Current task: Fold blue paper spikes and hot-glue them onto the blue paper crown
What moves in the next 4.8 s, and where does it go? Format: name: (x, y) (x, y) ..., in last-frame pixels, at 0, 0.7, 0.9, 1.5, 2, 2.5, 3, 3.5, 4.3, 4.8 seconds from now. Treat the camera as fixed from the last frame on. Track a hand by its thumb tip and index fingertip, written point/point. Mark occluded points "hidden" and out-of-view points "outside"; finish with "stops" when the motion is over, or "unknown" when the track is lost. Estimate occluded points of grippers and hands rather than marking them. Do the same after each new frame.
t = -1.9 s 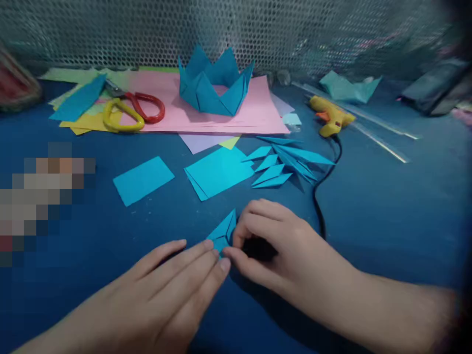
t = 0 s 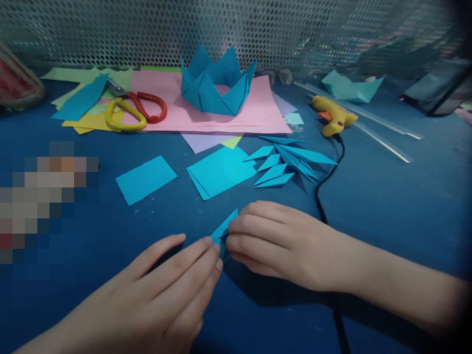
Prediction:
left hand: (207, 302)/(223, 270) (207, 307)/(221, 269) (208, 300)/(221, 269) (205, 300)/(223, 273) (211, 301)/(226, 273) (209, 305)/(234, 284) (204, 304)/(229, 275) (204, 305)/(226, 282) (201, 305)/(224, 282) (197, 308)/(230, 285)
right hand: (230, 253)/(230, 251) (230, 244)/(228, 251) (229, 241)/(229, 251) (227, 239)/(229, 249) (223, 243)/(233, 246) (234, 231)/(233, 241) (236, 242)/(229, 250) (232, 242)/(232, 249) (231, 230)/(240, 238) (234, 233)/(226, 237)

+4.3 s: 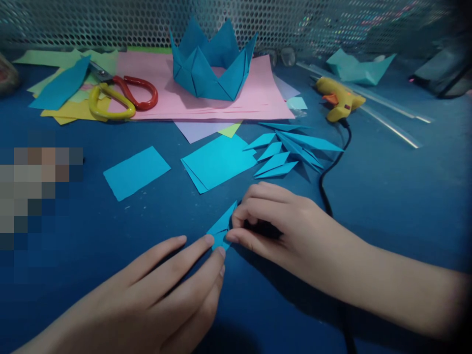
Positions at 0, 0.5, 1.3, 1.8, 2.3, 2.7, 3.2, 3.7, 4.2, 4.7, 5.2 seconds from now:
small folded blue paper spike: (221, 232) (220, 238) (228, 246) (230, 249) (229, 251) (227, 250) (232, 250) (235, 248) (238, 246) (235, 249) (231, 248)
left hand: (196, 309)/(222, 281) (192, 314)/(228, 285) (199, 311)/(216, 279) (200, 307)/(219, 272) (200, 306)/(215, 282) (200, 304)/(220, 266) (188, 296)/(227, 263) (188, 294)/(234, 263) (193, 303)/(232, 261) (185, 290)/(229, 252) (194, 300)/(225, 265)
right hand: (228, 225)/(239, 234) (231, 229)/(223, 235) (232, 235)/(232, 242) (226, 234)/(223, 234) (234, 244)/(227, 248) (249, 253)/(235, 254) (245, 237)/(229, 239) (243, 260)/(252, 250) (253, 225)/(260, 238) (250, 293)/(233, 246) (240, 271)/(225, 242)

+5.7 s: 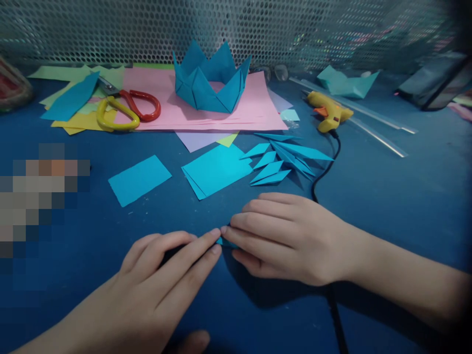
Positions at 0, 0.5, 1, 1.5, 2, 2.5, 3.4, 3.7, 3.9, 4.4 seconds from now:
small folded blue paper spike: (226, 242) (238, 237) (229, 218) (219, 234) (227, 265) (223, 260) (216, 247) stops
left hand: (190, 297)/(219, 256) (190, 294)/(213, 252) (185, 269)/(208, 240) (182, 277)/(214, 269) (187, 300)/(225, 283) (187, 302)/(232, 303) (195, 300)/(233, 285) (197, 300)/(230, 288) (187, 305)/(226, 289) (193, 319)/(219, 282)
right hand: (234, 248)/(230, 239) (223, 248)/(225, 250) (226, 214)/(218, 206) (232, 221)/(226, 236) (233, 239)/(220, 261) (237, 261)/(211, 260) (227, 239)/(212, 249) (226, 243)/(214, 254) (225, 241)/(202, 243) (227, 238)/(204, 231)

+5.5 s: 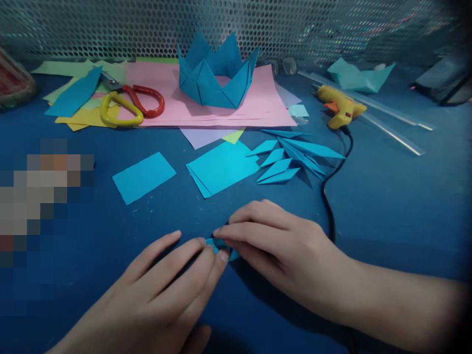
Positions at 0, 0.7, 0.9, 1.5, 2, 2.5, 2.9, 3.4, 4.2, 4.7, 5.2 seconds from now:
left hand: (216, 316)/(228, 264) (184, 305)/(220, 265) (181, 301)/(220, 261) (208, 339)/(220, 263) (188, 319)/(216, 266) (197, 314)/(210, 252) (198, 312)/(214, 251) (205, 310)/(217, 257) (208, 310)/(218, 254) (211, 314)/(223, 256) (205, 311)/(224, 258)
right hand: (231, 236)/(213, 239) (230, 242)/(219, 246) (229, 238)/(214, 239) (239, 244)/(227, 253) (237, 250)/(220, 253) (234, 245)/(217, 254) (243, 245)/(227, 246) (245, 248)/(231, 248) (243, 246)/(240, 255) (245, 234)/(237, 245) (250, 259)/(258, 274)

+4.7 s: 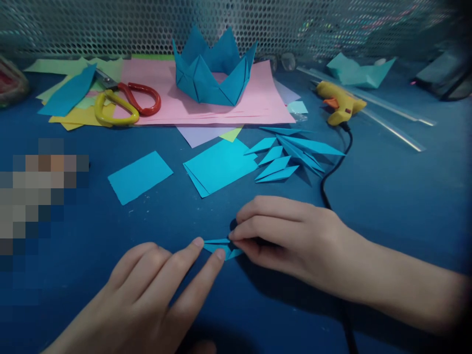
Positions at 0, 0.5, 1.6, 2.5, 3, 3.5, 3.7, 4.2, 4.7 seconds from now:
small folded blue paper spike: (225, 248) (224, 251) (220, 240) (213, 240) (207, 248) (206, 250) (205, 251) (206, 250) (207, 247)
left hand: (206, 318)/(219, 258) (200, 315)/(219, 259) (203, 313)/(215, 260) (203, 320)/(209, 262) (185, 263)/(206, 250) (190, 257)/(203, 252) (199, 248)/(198, 258) (192, 249)/(196, 260) (162, 287)/(206, 261)
right hand: (241, 235)/(233, 246) (246, 261)/(255, 275) (231, 247)/(227, 244) (225, 248)/(212, 248) (224, 242)/(210, 247) (222, 241)/(208, 251) (217, 243)/(206, 248) stops

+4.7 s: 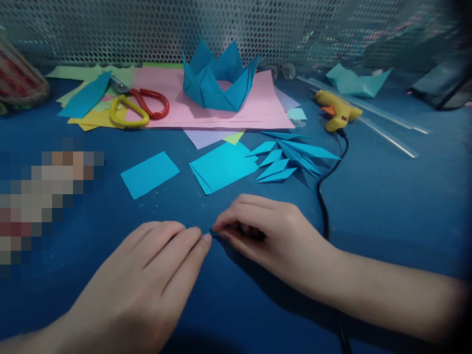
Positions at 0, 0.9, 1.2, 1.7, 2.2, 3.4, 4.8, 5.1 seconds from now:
small folded blue paper spike: (212, 233) (213, 231) (211, 235) (212, 242) (210, 245) (208, 247) (206, 260) (205, 257)
left hand: (174, 263)/(212, 245) (187, 257)/(202, 244) (197, 239)/(205, 238) (196, 237)/(200, 246) (197, 241)/(201, 253) (190, 240)/(186, 263) (200, 257)/(200, 284) (205, 254)/(199, 286)
right hand: (220, 229)/(214, 236) (227, 219)/(209, 226) (224, 225)/(216, 232) (218, 247)/(203, 241) (212, 250)/(214, 264) (214, 247)/(208, 256) (223, 272)/(215, 271) (218, 270)/(208, 265)

